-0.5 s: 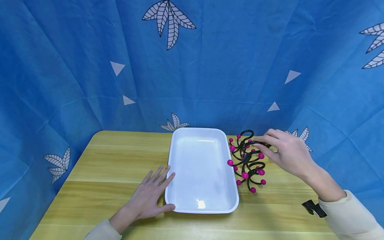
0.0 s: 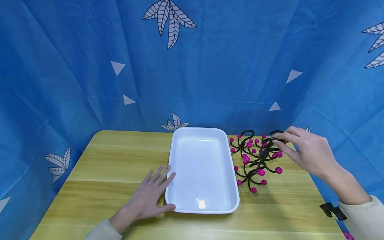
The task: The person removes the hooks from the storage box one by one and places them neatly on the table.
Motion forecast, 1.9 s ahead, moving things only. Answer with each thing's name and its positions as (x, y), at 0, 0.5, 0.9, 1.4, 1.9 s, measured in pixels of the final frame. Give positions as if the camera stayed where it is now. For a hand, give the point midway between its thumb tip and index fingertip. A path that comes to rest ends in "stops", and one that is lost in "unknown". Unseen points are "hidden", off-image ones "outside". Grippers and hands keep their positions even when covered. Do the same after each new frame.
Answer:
black multi-prong hook with pink ball tips: (263, 156) (277, 155) (283, 157) (286, 162) (288, 167)
right hand: (274, 141) (289, 141) (294, 143) (295, 149) (299, 157)

